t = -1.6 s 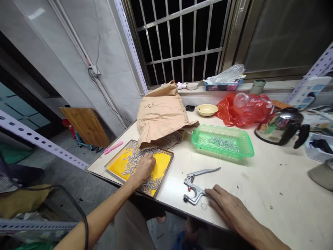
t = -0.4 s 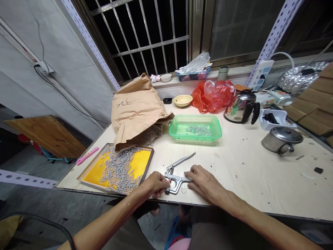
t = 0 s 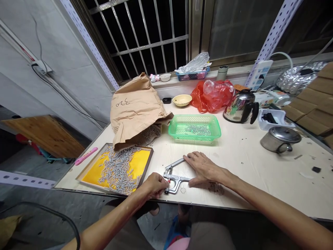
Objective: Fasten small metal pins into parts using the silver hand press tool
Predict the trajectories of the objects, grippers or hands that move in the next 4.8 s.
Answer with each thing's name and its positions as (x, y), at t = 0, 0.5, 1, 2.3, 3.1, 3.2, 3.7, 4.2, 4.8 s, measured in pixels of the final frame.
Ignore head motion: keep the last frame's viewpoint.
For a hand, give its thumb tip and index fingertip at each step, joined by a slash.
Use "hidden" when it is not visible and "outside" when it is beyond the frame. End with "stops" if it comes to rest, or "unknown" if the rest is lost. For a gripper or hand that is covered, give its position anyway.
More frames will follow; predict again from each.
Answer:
silver hand press tool: (178, 178) (178, 178) (186, 175) (171, 178) (170, 180) (171, 180) (169, 174) (172, 175) (184, 187)
left hand: (173, 185)/(165, 190) (171, 181)/(170, 180) (187, 181)/(186, 173) (192, 197)/(195, 188) (192, 201)/(195, 194) (191, 201)/(194, 195) (189, 195)/(194, 190) (194, 193)/(195, 196) (158, 180)/(162, 177)
right hand: (191, 187)/(184, 159) (190, 182)/(189, 171) (192, 180)/(191, 174) (168, 178)/(169, 180) (159, 186)/(156, 189) (159, 185)/(155, 188) (164, 170)/(157, 167) (188, 158)/(189, 161) (192, 163)/(192, 167)

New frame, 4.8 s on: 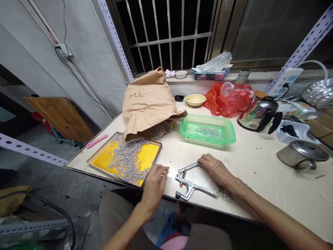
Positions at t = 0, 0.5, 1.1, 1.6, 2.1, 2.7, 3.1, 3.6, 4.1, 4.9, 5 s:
silver hand press tool: (191, 185) (192, 188) (191, 187) (191, 187) (187, 183) (184, 173) (183, 172) (181, 171) stops
left hand: (167, 173)/(171, 171) (139, 175)/(142, 177) (147, 187)/(146, 189) (147, 187)/(148, 190) (188, 121)/(187, 118) (138, 164)/(137, 167) (136, 165)/(139, 167) (139, 161)/(141, 163) (143, 165)/(143, 165) (138, 169)/(136, 171) (135, 166)/(134, 168)
right hand: (202, 163)/(201, 167) (201, 167)/(200, 168) (200, 167)/(198, 166) (200, 165)/(199, 166) (199, 161)/(198, 164) (197, 157)/(197, 160) (197, 158)/(195, 159) (161, 158)/(157, 155) (138, 162)/(140, 164) (137, 163)/(140, 170) (139, 160)/(139, 166)

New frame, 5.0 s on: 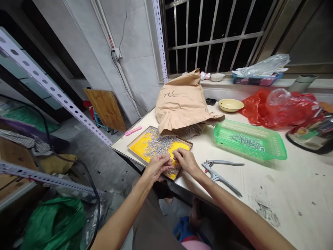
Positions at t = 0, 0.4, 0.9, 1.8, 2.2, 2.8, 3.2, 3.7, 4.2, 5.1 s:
silver hand press tool: (216, 175) (216, 175) (214, 173) (217, 175) (218, 174) (218, 175) (220, 175) (219, 176) (217, 177) (226, 180)
small metal pin: hidden (184, 160) (203, 166) (209, 171) (210, 174) (210, 174) (210, 175) (208, 176) (206, 178) hidden
left hand: (172, 158)/(169, 159) (185, 162)/(183, 160) (203, 166)/(202, 168) (213, 168)/(204, 172) (217, 173)/(205, 176) (215, 175)/(205, 176) (214, 177)/(205, 179) (214, 177)/(204, 178) (208, 173)/(203, 177) (229, 183)/(224, 179)
right hand: (174, 153)/(173, 159) (200, 158)/(195, 158) (228, 183)/(226, 183) (237, 186)/(231, 186) (239, 186)/(233, 187) (237, 187)/(231, 186) (234, 189)/(233, 165) (233, 188)/(231, 162) (231, 186)/(231, 170) (231, 183)/(232, 185)

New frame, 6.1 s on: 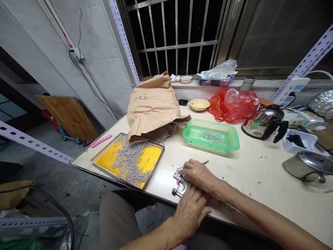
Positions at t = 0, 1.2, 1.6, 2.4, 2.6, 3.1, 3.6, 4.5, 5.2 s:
silver hand press tool: (185, 183) (186, 181) (186, 180) (187, 180) (187, 179) (186, 179) (186, 180) (187, 180) (196, 177)
left hand: (211, 215)/(213, 202) (151, 159)/(151, 162) (178, 179)/(172, 182) (183, 179)/(174, 183) (183, 178)/(174, 183) (183, 179)/(173, 184) (184, 183)/(175, 187) (178, 181)/(172, 187) (194, 182)/(196, 175)
right hand: (186, 175)/(186, 177) (204, 161)/(200, 160) (197, 186)/(197, 187) (197, 184)/(198, 186) (197, 184)/(197, 185) (197, 184)/(197, 186) (197, 184)/(197, 186) (195, 185)/(197, 170) (201, 182)/(202, 178)

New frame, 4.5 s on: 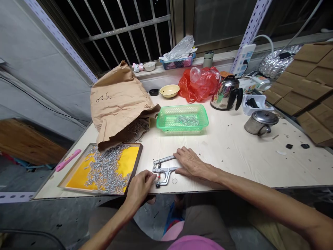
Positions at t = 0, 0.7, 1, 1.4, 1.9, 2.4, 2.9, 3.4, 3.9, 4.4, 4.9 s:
silver hand press tool: (168, 171) (176, 166) (175, 167) (164, 169) (164, 174) (165, 172) (169, 169) (172, 172) stops
left hand: (159, 176)/(155, 183) (175, 171)/(176, 163) (174, 169)/(175, 167) (178, 177)/(182, 174) (145, 171)/(149, 167) (152, 174)/(151, 175) (152, 167)/(154, 169) (127, 142)/(129, 143) (118, 161)/(118, 163) (117, 162)/(119, 162) (128, 162)/(130, 163)
right hand: (176, 173)/(176, 159) (181, 169)/(181, 165) (179, 167)/(181, 167) (182, 155)/(182, 156) (176, 170)/(176, 169) (176, 172)/(175, 174) (182, 168)/(179, 170) (183, 171)/(182, 173) (183, 174)/(182, 173) (182, 173)/(182, 173) (182, 170)/(183, 173)

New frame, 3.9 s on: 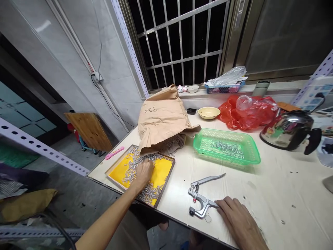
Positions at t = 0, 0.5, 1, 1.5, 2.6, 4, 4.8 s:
silver hand press tool: (206, 202) (206, 202) (205, 200) (205, 199) (205, 199) (212, 193) (198, 201)
small metal pin: hidden hidden (163, 168) hidden (196, 200) hidden hidden
left hand: (153, 165)/(151, 167) (152, 166)/(153, 167) (163, 170)/(164, 172) (182, 195)/(182, 198) (200, 201)/(192, 204) (214, 195)/(213, 194) (230, 240)/(233, 222)
right hand: (219, 209)/(217, 206) (219, 207)/(218, 207) (220, 203)/(220, 207) (222, 202)/(220, 205) (219, 208)/(217, 196) (216, 197)/(219, 194) (200, 196)/(199, 196)

